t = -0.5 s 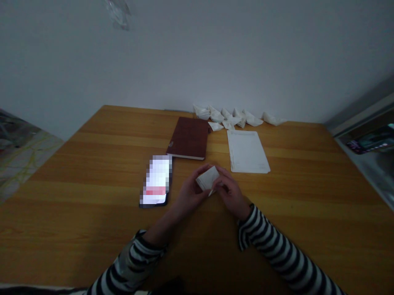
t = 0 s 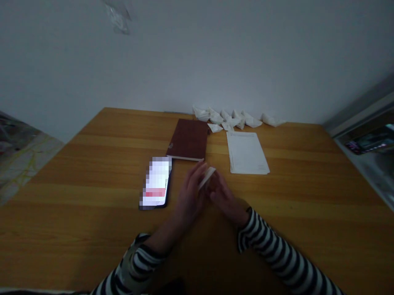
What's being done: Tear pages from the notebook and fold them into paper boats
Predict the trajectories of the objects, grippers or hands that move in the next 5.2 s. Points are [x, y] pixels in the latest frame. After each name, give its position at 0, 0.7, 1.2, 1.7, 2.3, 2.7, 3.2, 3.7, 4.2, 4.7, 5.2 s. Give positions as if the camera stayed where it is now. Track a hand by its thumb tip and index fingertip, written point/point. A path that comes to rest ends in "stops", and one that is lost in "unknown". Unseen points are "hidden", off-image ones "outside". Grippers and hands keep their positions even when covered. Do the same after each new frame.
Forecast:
white folded paper boat: [207, 178] [221, 178] [211, 179] [214, 176] [214, 177] [213, 179] [205, 188] [203, 188] [212, 180] [211, 178] [209, 175]
left hand: [207, 186]/[207, 167] [199, 178]/[194, 166] [203, 178]/[205, 186] [201, 174]/[205, 170] [204, 179]/[210, 184] [205, 177]/[206, 188] [202, 176]/[201, 188] [199, 174]/[198, 184] [218, 195]/[205, 167] [211, 185]/[210, 172] [207, 183]/[208, 173]
right hand: [211, 194]/[211, 167] [212, 184]/[208, 182] [211, 186]/[203, 181] [218, 180]/[212, 180] [216, 181]/[212, 183] [215, 183]/[211, 185] [208, 191]/[204, 190] [207, 191]/[204, 179] [221, 180]/[218, 168] [221, 183]/[217, 171] [216, 184]/[215, 180]

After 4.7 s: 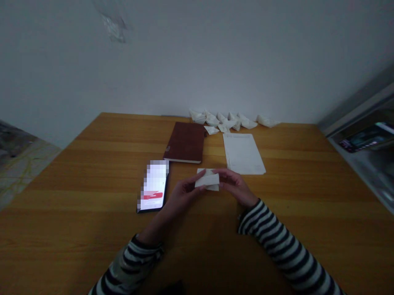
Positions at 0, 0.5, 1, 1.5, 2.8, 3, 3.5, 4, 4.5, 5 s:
white folded paper boat: [208, 179] [206, 177] [210, 183] [209, 183] [204, 188] [206, 188] [211, 185] [212, 179] [211, 180] [215, 182]
left hand: [208, 187]/[207, 173] [204, 185]/[205, 175] [208, 190]/[209, 180] [202, 179]/[201, 182] [208, 183]/[206, 177] [205, 181]/[207, 175] [201, 183]/[194, 164] [200, 180]/[200, 175] [201, 182]/[197, 182] [208, 185]/[199, 175]
right hand: [217, 185]/[213, 172] [213, 186]/[212, 181] [214, 190]/[212, 186] [217, 182]/[213, 174] [210, 187]/[213, 174] [213, 185]/[211, 173] [222, 178]/[219, 165] [222, 177]/[221, 172] [213, 184]/[214, 184] [211, 186]/[210, 184]

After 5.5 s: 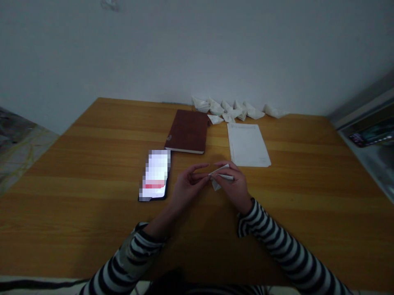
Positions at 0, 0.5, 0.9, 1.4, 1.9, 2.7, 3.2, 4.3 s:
white folded paper boat: [220, 175] [220, 177] [219, 178] [217, 180] [213, 178] [212, 180] [203, 186] [203, 181]
left hand: [213, 178]/[209, 166] [211, 176]/[208, 164] [208, 172]/[207, 163] [210, 175]/[205, 164] [207, 171]/[201, 164] [204, 173]/[204, 179] [210, 174]/[208, 183] [211, 173]/[209, 173]
right hand: [214, 175]/[213, 176] [213, 176]/[211, 177] [213, 176]/[213, 177] [211, 178]/[211, 179] [218, 171]/[219, 175] [218, 172]/[223, 160] [211, 178]/[210, 170] [215, 174]/[212, 178]

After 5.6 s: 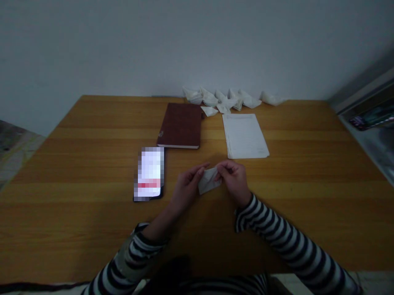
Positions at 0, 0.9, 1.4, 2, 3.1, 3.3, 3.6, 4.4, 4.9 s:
white folded paper boat: [209, 179] [211, 171] [208, 173] [207, 168] [212, 168] [212, 168] [209, 173] [214, 173] [213, 171]
left hand: [205, 170]/[208, 164] [203, 168]/[198, 154] [201, 170]/[204, 167] [204, 173]/[202, 162] [204, 175]/[208, 167] [205, 175]/[208, 170] [209, 171]/[214, 169] [206, 179]/[207, 173] [205, 172]/[202, 170]
right hand: [216, 165]/[216, 170] [219, 160]/[218, 151] [213, 171]/[211, 167] [214, 174]/[210, 165] [210, 171]/[209, 171] [209, 171]/[212, 172] [209, 170]/[210, 170] [217, 172]/[217, 170] [208, 174]/[211, 168]

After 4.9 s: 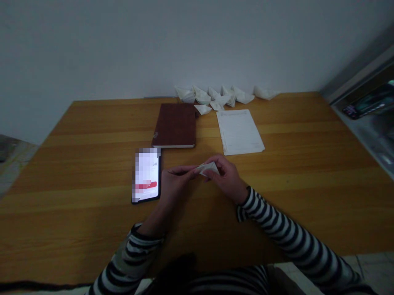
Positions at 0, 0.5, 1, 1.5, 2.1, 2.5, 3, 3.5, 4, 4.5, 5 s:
white folded paper boat: [209, 169] [209, 167] [206, 163] [206, 166] [201, 169] [202, 168] [210, 166] [201, 171] [206, 168] [207, 162] [202, 168]
left hand: [201, 170]/[198, 168] [202, 168]/[204, 169] [196, 162]/[203, 172] [199, 166]/[201, 178] [194, 166]/[195, 181] [193, 166]/[194, 180] [202, 169]/[203, 183] [203, 167]/[204, 185] [200, 167]/[202, 162] [205, 175]/[214, 176] [201, 171]/[204, 158]
right hand: [204, 171]/[207, 166] [212, 161]/[211, 156] [208, 165]/[207, 158] [208, 164]/[205, 163] [205, 166]/[200, 163] [202, 172]/[200, 157] [206, 167]/[203, 153] [206, 168]/[199, 157] [201, 172]/[198, 161] [204, 169]/[203, 155] [208, 172]/[201, 155]

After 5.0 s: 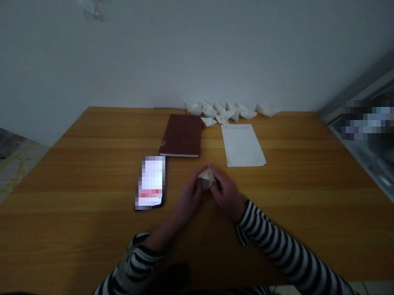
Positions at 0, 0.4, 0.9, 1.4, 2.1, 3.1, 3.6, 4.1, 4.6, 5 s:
white folded paper boat: [206, 179] [208, 179] [208, 180] [205, 190] [212, 183] [211, 181] [210, 178] [208, 181] [211, 177] [206, 175]
left hand: [205, 181]/[209, 169] [204, 177]/[205, 174] [206, 178]/[205, 174] [203, 181]/[205, 183] [211, 184]/[208, 174] [202, 177]/[200, 180] [200, 175]/[197, 177] [212, 190]/[210, 179] [207, 187]/[213, 183] [200, 178]/[198, 175]
right hand: [211, 182]/[206, 165] [213, 180]/[208, 180] [204, 188]/[204, 170] [205, 185]/[202, 185] [212, 183]/[212, 181] [218, 174]/[216, 174] [223, 169]/[224, 174] [222, 173]/[220, 174] [223, 168]/[218, 172] [217, 171]/[216, 174]

